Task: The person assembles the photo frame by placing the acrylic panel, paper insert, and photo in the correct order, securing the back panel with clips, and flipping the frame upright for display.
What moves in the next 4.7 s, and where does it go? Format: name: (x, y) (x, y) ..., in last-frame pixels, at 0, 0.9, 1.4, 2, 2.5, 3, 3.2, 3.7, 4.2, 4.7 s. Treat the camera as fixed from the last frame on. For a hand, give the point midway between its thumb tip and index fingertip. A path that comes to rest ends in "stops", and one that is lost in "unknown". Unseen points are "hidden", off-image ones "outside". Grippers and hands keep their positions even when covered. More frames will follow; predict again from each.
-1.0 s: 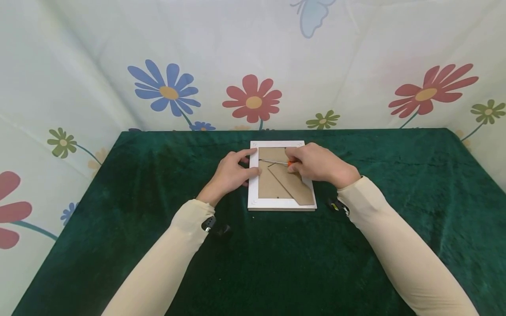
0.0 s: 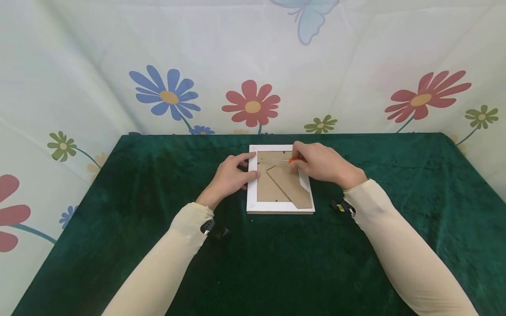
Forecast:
orange-handled screwdriver: (292, 162) (310, 147) (320, 144) (332, 143) (338, 147) (339, 149) (339, 150) (339, 151) (338, 152) hidden
right hand: (286, 164) (304, 151) (314, 147) (326, 147) (332, 150) (333, 152) (333, 152) (333, 153) (333, 149) (317, 143)

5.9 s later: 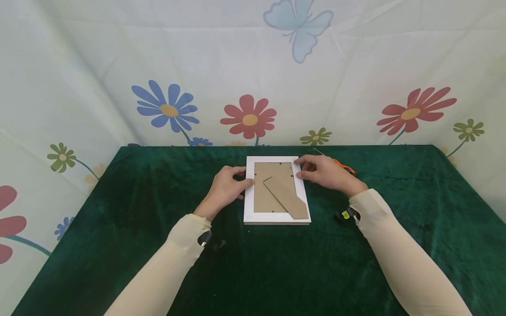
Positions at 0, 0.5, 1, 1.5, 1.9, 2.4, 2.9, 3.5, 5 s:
white and beige photo frame: (275, 189) (276, 187) (274, 184) (270, 181) (268, 180) (271, 180) (273, 179) (272, 176) (288, 174)
left hand: (245, 174) (246, 171) (244, 163) (245, 155) (246, 152) (249, 152) (252, 152) (255, 150) (266, 177)
right hand: (290, 169) (288, 170) (287, 170) (283, 170) (280, 170) (278, 170) (270, 166) (269, 163) (286, 142)

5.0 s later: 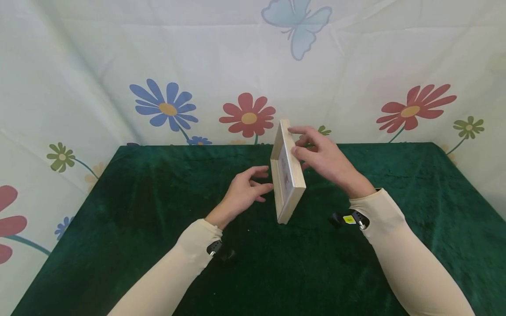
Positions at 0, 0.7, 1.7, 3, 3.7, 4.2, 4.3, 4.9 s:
white and beige photo frame: (287, 173) (292, 171) (282, 165) (272, 166) (272, 169) stops
left hand: (265, 175) (267, 180) (251, 165) (240, 160) (240, 162) (242, 165) stops
right hand: (285, 140) (291, 141) (294, 138) (291, 152) (289, 158) (288, 161) stops

